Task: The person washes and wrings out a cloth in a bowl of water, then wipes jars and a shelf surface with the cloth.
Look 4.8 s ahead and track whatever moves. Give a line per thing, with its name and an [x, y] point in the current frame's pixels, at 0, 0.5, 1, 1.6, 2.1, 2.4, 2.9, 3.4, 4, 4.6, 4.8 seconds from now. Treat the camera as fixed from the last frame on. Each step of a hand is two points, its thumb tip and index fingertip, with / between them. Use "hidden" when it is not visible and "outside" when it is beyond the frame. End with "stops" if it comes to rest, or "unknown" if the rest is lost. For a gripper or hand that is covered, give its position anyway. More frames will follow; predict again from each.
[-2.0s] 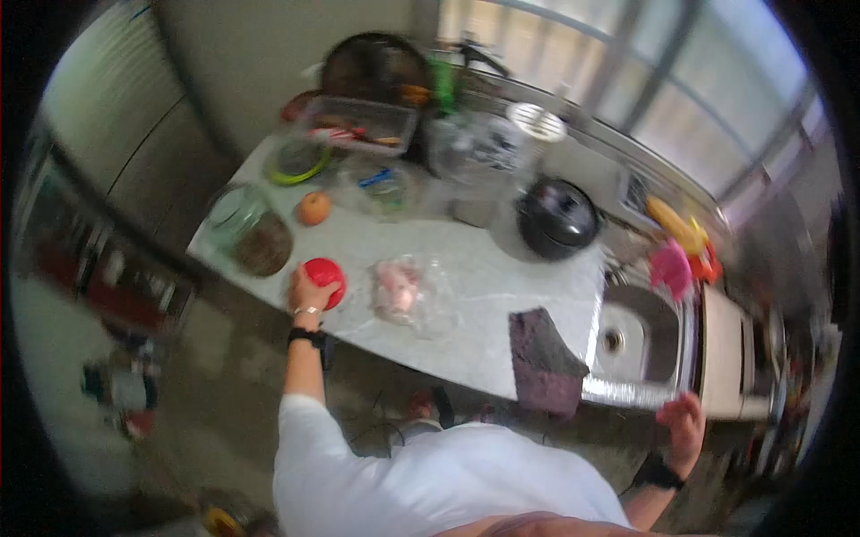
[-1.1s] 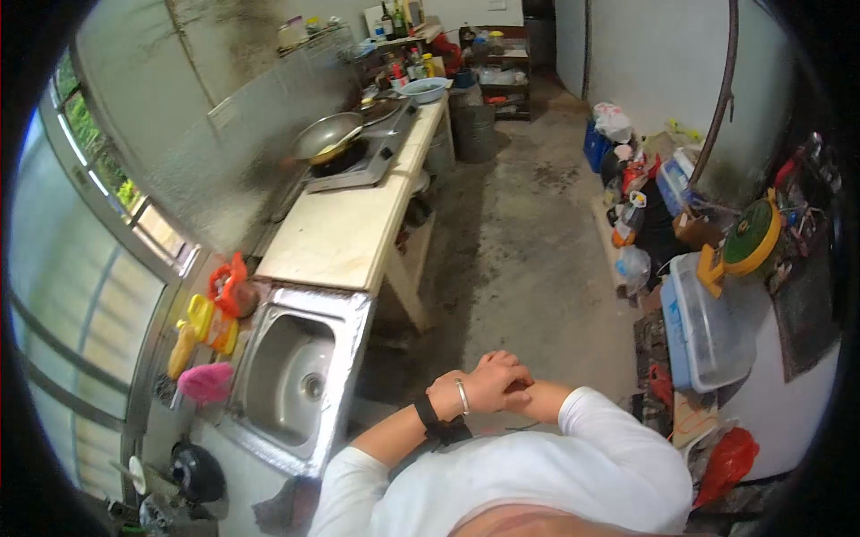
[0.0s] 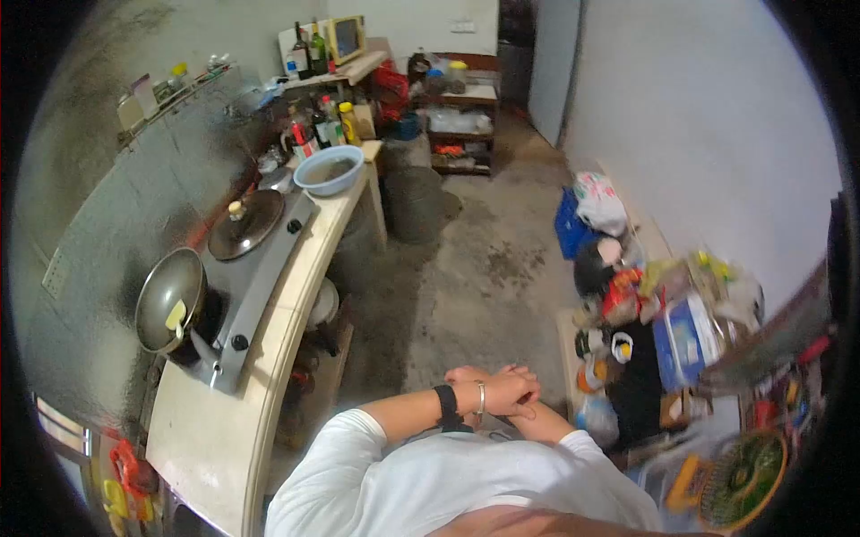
dark gray cloth: [341, 168] [341, 168] [341, 169] [341, 177] [329, 158] [321, 148] [329, 163] [327, 148] [320, 158] [320, 162] [321, 165]
left hand: [531, 418]/[523, 402] [423, 222]/[416, 208] [338, 183]/[330, 181] [348, 186]/[338, 187] [336, 165]/[329, 165] [328, 154]/[315, 152] [343, 165]/[327, 162] [334, 152]/[325, 151] [313, 158]/[316, 170] stops
right hand: [505, 418]/[499, 407] [426, 256]/[424, 249] [358, 165]/[356, 164] [352, 175]/[350, 178] [325, 158]/[318, 159] [321, 146]/[319, 162] [330, 182]/[334, 182] [323, 145]/[321, 164] [319, 158]/[320, 170] [319, 163]/[321, 173] [319, 170]/[321, 178]

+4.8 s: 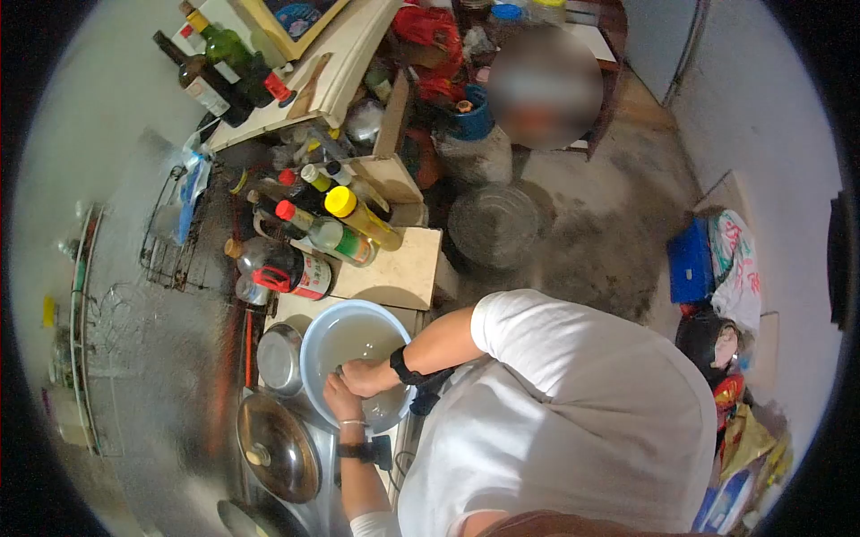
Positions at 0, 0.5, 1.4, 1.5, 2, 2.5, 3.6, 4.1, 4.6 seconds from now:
dark gray cloth: [340, 372] [350, 386] [592, 145] [591, 136] [580, 56] [582, 50] [562, 30] [567, 32] [541, 44]
jar with yellow dotted lid: [547, 11] [547, 11] [547, 11] [547, 11] [547, 11] [548, 11] [592, 4] stops
left hand: [332, 372]/[343, 378] [342, 389]/[324, 377] [572, 146]/[569, 145] [566, 129]/[564, 125] [562, 52]/[561, 51] [561, 12]/outside [589, 6]/outside [502, 21]/[488, 15] [513, 35]/[486, 24]
right hand: [340, 385]/[349, 378] [346, 373]/[346, 363] [604, 137]/[602, 137] [604, 131]/[599, 131] [589, 48]/[588, 52] [574, 59]/[571, 52] [563, 41]/[559, 32] [559, 37]/[554, 31] [543, 55]/[530, 50]

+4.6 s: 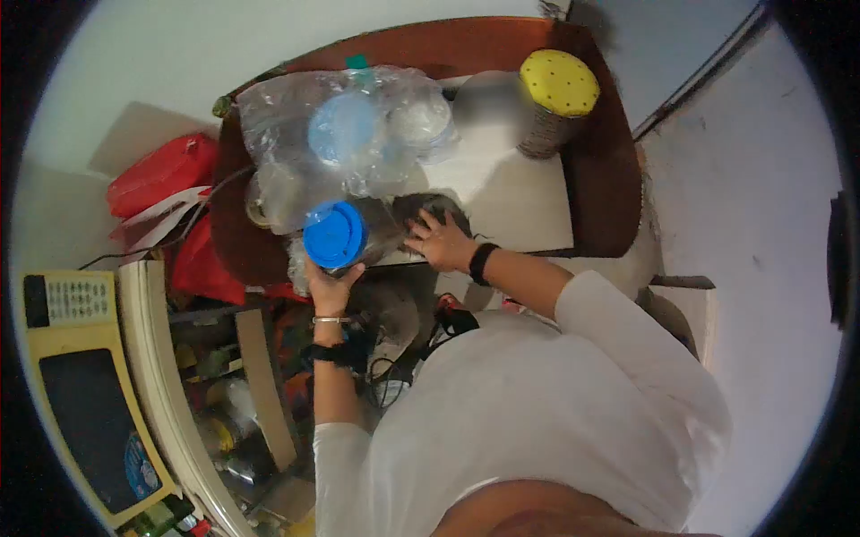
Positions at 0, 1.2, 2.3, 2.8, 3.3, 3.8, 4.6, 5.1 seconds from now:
dark gray cloth: [430, 215] [532, 234] [517, 180] [514, 192] [526, 190] [522, 170] [514, 154] [520, 176]
clear jar with dark blue lid: [349, 234] [493, 164] [494, 153] [488, 181] [489, 186] [488, 190] [481, 185] [479, 181]
left hand: [364, 267]/[312, 236] [498, 204]/[465, 176] [507, 150]/[479, 127] [499, 174]/[466, 148] [509, 182]/[470, 150] [506, 186]/[470, 151] [498, 185]/[469, 143] [508, 198]/[468, 143]
right hand: [432, 255]/[409, 239] [522, 270]/[507, 241] [520, 192]/[523, 161] [511, 213]/[526, 179] [515, 203]/[515, 188] [516, 173]/[507, 166] [518, 154]/[510, 143] [515, 198]/[511, 173]

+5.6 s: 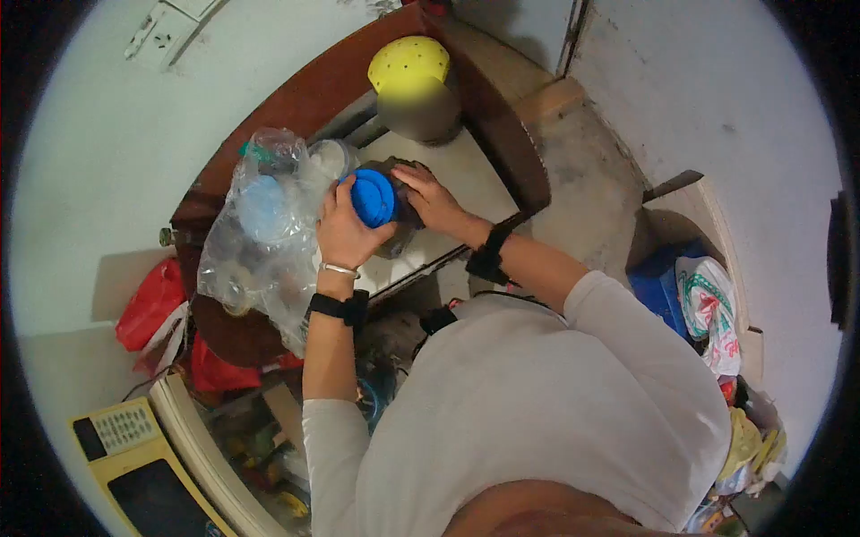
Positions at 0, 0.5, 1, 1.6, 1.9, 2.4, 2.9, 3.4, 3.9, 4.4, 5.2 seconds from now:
dark gray cloth: [406, 184] [396, 173] [394, 173] [420, 200] [435, 199] [447, 205] [444, 196] [437, 191] [393, 155] stops
clear jar with dark blue lid: [380, 205] [381, 209] [380, 212] [383, 209] [380, 206] [364, 222] stops
large clear plastic bag: [263, 232] [263, 232] [263, 232] [263, 232] [263, 232] [192, 323] [228, 453] outside outside outside outside
left hand: [388, 223]/[350, 177] [390, 221]/[355, 182] [391, 226]/[355, 182] [386, 232]/[355, 184] [387, 230]/[349, 186] [271, 302]/[231, 290] [270, 426]/[254, 426] [454, 536]/outside outside outside outside
right hand: [404, 190]/[391, 177] [393, 171]/[395, 164] [384, 174]/[391, 169] [376, 172]/[364, 168] [399, 159]/[411, 167] [424, 175]/[426, 158] [440, 176]/[437, 158] [424, 186]/[423, 162] [395, 277]/[386, 266] [420, 455]/[420, 457] outside

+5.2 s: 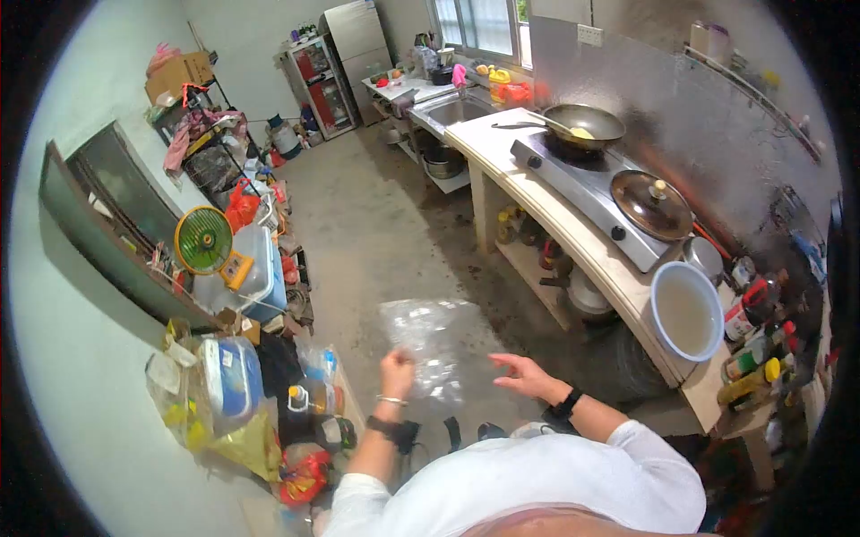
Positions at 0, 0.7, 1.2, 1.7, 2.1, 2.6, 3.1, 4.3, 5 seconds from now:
large clear plastic bag: [434, 342] [408, 176] [431, 115] hidden hidden hidden hidden hidden hidden
left hand: [408, 359]/[411, 357] [308, 252]/[307, 254] [292, 238]/[292, 242] [332, 322]/[334, 332] [423, 336]/[428, 356] [602, 412]/[606, 415] [619, 512]/[627, 509] unknown
right hand: [497, 381]/[493, 364] [416, 194]/[418, 183] [437, 120]/[439, 121] [394, 142]/[397, 138] [347, 293]/[343, 298] [366, 389]/[368, 389] outside unknown

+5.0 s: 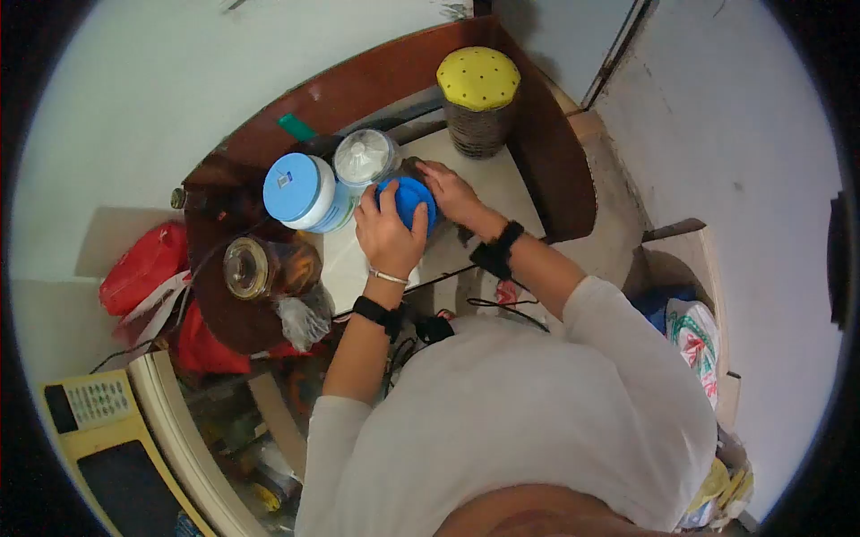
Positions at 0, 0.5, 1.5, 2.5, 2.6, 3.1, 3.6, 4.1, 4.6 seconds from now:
dark gray cloth: [450, 208] [446, 188] [465, 204] [443, 228] [441, 227] [435, 223] [394, 194] [416, 200] [439, 215]
clear jar with dark blue lid: [410, 211] [413, 212] [411, 223] [401, 242] stops
left hand: [420, 207]/[394, 182] [421, 208]/[397, 183] [398, 234]/[380, 196] [417, 237]/[380, 213] [416, 238]/[379, 211] [417, 236]/[381, 211] [409, 239]/[380, 207] [416, 251]/[371, 210] [411, 252]/[376, 208]
right hand: [426, 178]/[415, 164] [438, 196]/[428, 178] [433, 207]/[420, 192] [433, 253]/[428, 221] [430, 251]/[426, 220] [423, 233]/[416, 229] [385, 203]/[372, 195] [415, 214]/[399, 202] [412, 222]/[402, 207]

